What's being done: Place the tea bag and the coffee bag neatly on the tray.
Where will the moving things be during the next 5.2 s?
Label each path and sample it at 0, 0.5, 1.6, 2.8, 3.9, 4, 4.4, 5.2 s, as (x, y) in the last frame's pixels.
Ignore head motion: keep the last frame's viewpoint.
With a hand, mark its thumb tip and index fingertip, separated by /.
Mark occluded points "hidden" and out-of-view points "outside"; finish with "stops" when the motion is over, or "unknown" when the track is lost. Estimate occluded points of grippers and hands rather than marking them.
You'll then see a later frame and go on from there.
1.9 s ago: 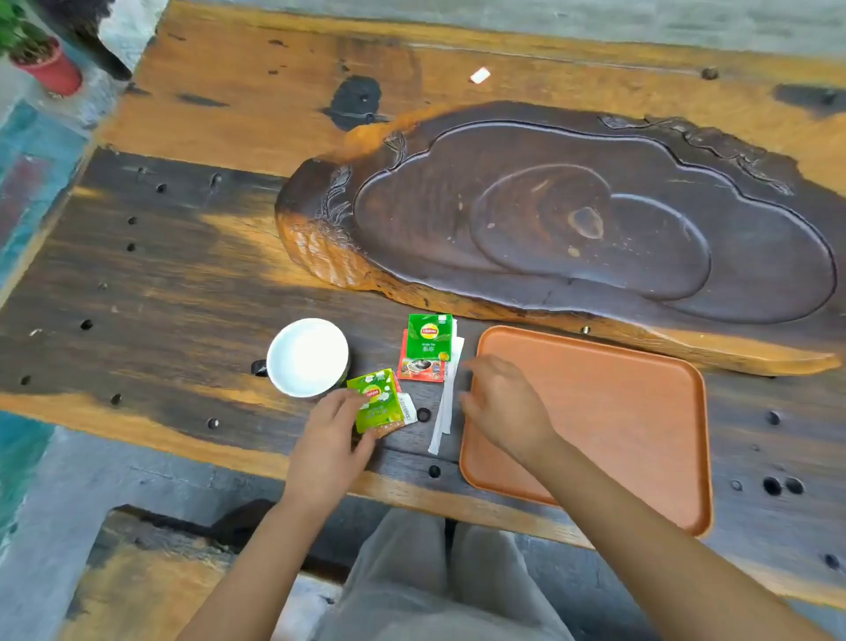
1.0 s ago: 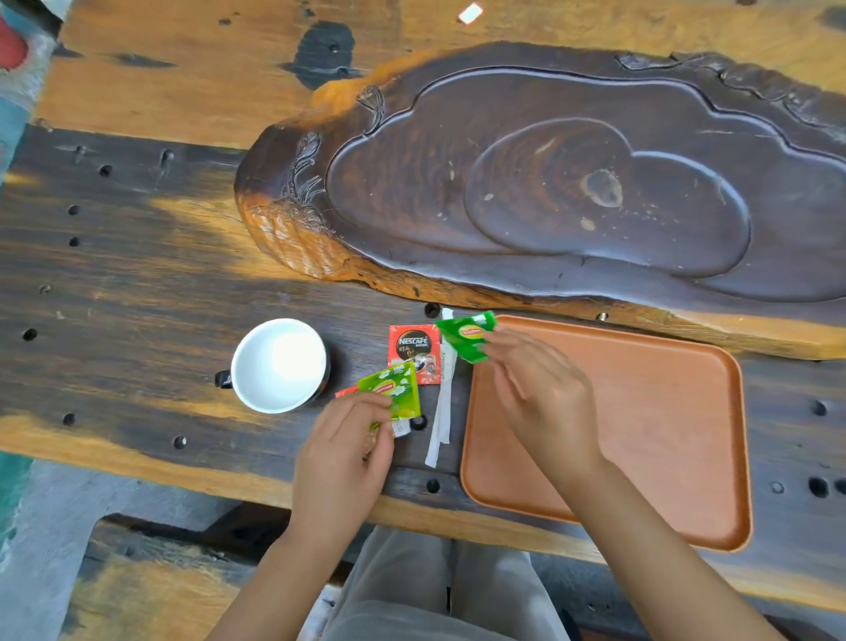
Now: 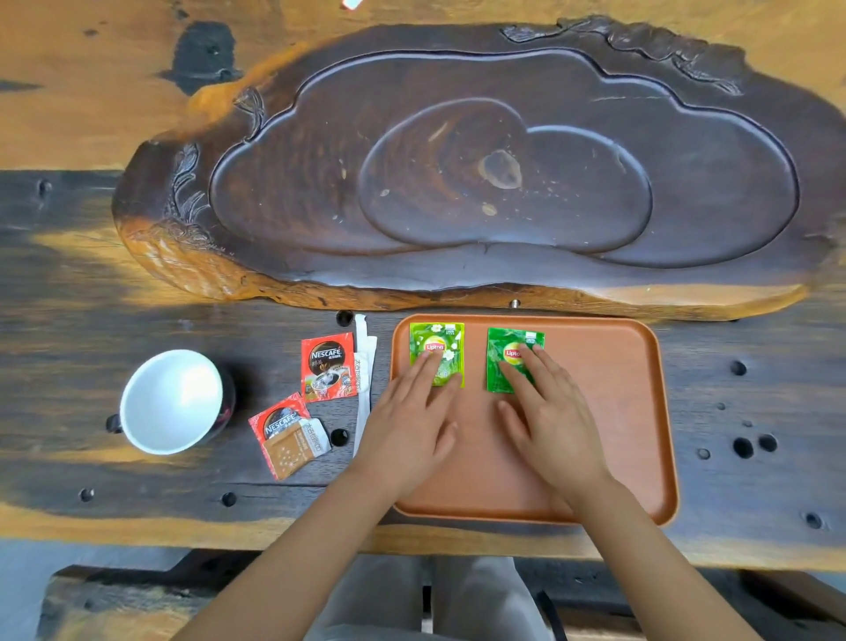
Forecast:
red Nescafe coffee sachet: (280, 427) (280, 427) (265, 455) (435, 430) (438, 421) stops
red Nescafe coffee sachet: (328, 366) (328, 366) (326, 372) (515, 434) (522, 426) stops
brown and white sugar packet: (297, 445) (297, 445) (297, 445) (297, 445) (310, 454) (314, 453) (308, 448) (450, 492)
brown and white sugar packet: hidden hidden hidden (340, 374) (338, 375) (338, 375) (329, 380) (520, 491)
left hand: (451, 419)/(452, 378) (451, 416)/(455, 363) (243, 462)/(247, 436) (441, 471)/(450, 440) (327, 476)/(300, 448) (336, 473)/(301, 451) (308, 470)/(304, 458) (433, 503)/(438, 497)
right hand: (505, 401)/(508, 367) (505, 386)/(505, 354) (345, 407)/(335, 371) (511, 474)/(515, 426) (373, 408)/(362, 372) (376, 410)/(363, 378) (364, 389)/(356, 383) (541, 513)/(542, 507)

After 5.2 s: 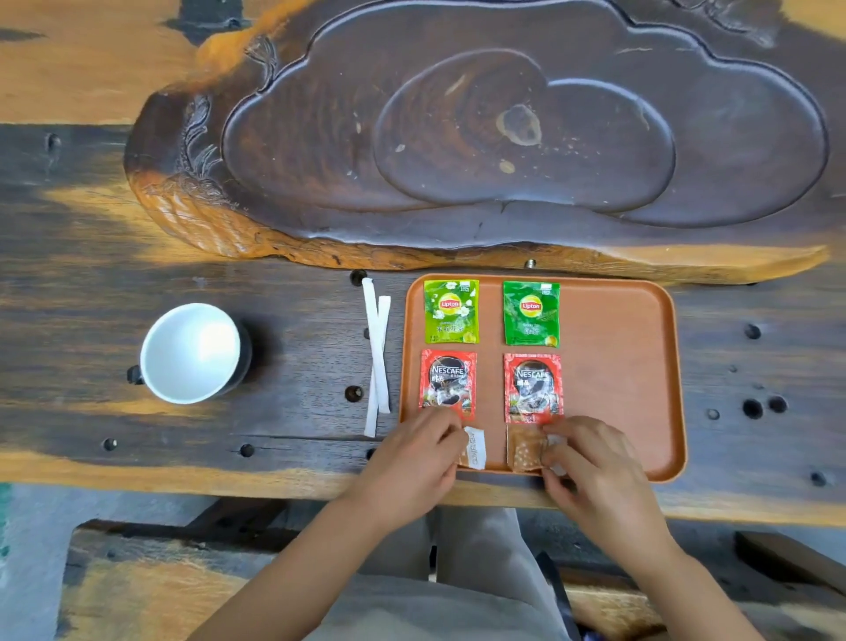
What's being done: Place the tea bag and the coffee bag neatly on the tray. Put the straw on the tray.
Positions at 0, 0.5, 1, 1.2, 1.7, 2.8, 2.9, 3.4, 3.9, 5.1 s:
white paper-wrapped straw: (375, 345) (375, 345) (375, 345) (375, 345) (375, 345) (364, 323) (377, 311) (602, 357) (648, 377) (600, 382)
white paper-wrapped straw: (377, 367) (377, 367) (377, 367) (377, 367) (377, 367) (385, 352) (377, 339) (526, 346) (622, 373) (564, 366)
left hand: (446, 457)/(451, 451) (454, 507)/(460, 462) (456, 487)/(461, 434) (466, 460)/(465, 404) (458, 447)/(455, 393) (356, 402)/(360, 403) (357, 401)/(362, 400) (528, 395)/(530, 392) (606, 414)/(613, 421) (623, 427)/(624, 355)
right hand: (551, 469)/(553, 462) (523, 506)/(521, 456) (528, 477)/(525, 436) (520, 456)/(524, 414) (517, 441)/(523, 402) (387, 390)/(398, 380) (394, 360)/(402, 364) (602, 398)/(601, 397) (671, 421)/(669, 411) (645, 423)/(632, 372)

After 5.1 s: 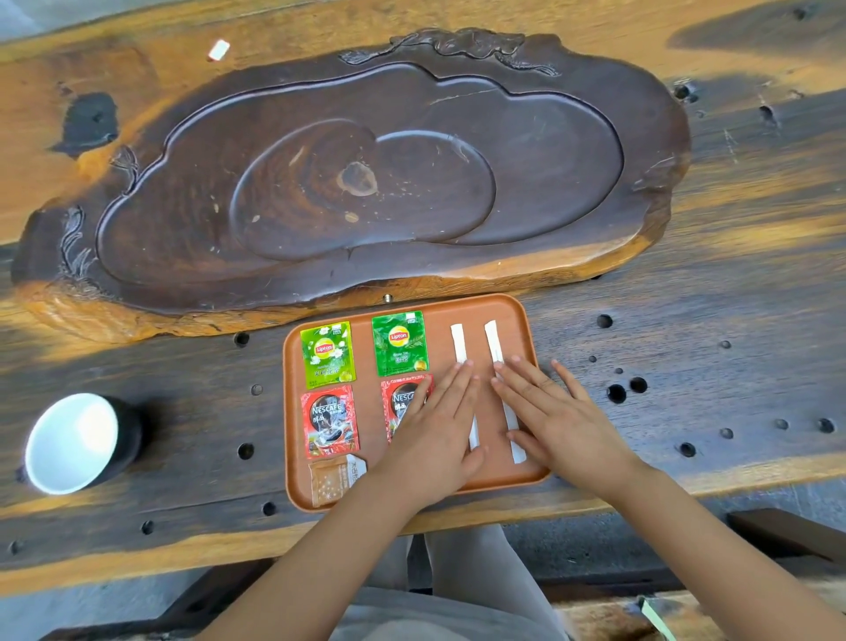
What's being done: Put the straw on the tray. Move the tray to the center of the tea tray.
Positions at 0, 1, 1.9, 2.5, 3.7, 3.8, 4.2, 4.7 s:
white paper-wrapped straw: (505, 391) (432, 166) stops
white paper-wrapped straw: (465, 383) (394, 168) stops
orange-brown plastic tray: (415, 400) (415, 400) (415, 400) (415, 400) (415, 400) (341, 172) (333, 167) (333, 167)
left hand: (486, 435)/(478, 366) (281, 441)/(294, 418) (162, 241)/(174, 206) (210, 197)/(227, 175) (214, 206)/(226, 193) (218, 209)/(228, 201) (188, 216)/(199, 214) (85, 400)/(100, 385)
right hand: (511, 426)/(499, 380) (547, 393)/(530, 357) (499, 172)/(472, 136) (471, 146)/(458, 120) (469, 152)/(455, 128) (471, 153)/(458, 135) (450, 164)/(446, 158) (350, 363)/(351, 339)

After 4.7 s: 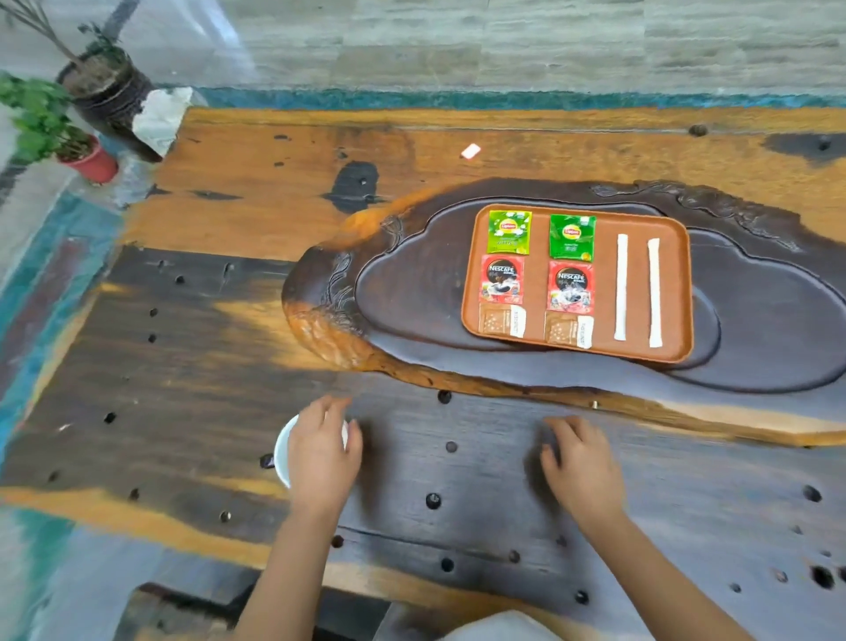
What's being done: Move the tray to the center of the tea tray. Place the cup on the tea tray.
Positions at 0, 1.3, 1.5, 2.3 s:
dark cup with white interior: (301, 451) (365, 327) (401, 278) (430, 253)
left hand: (350, 424)/(347, 409) (323, 333)/(321, 342) (357, 281)/(360, 289) (390, 252)/(392, 257)
right hand: (550, 455)/(550, 430) (468, 476)/(457, 427) stops

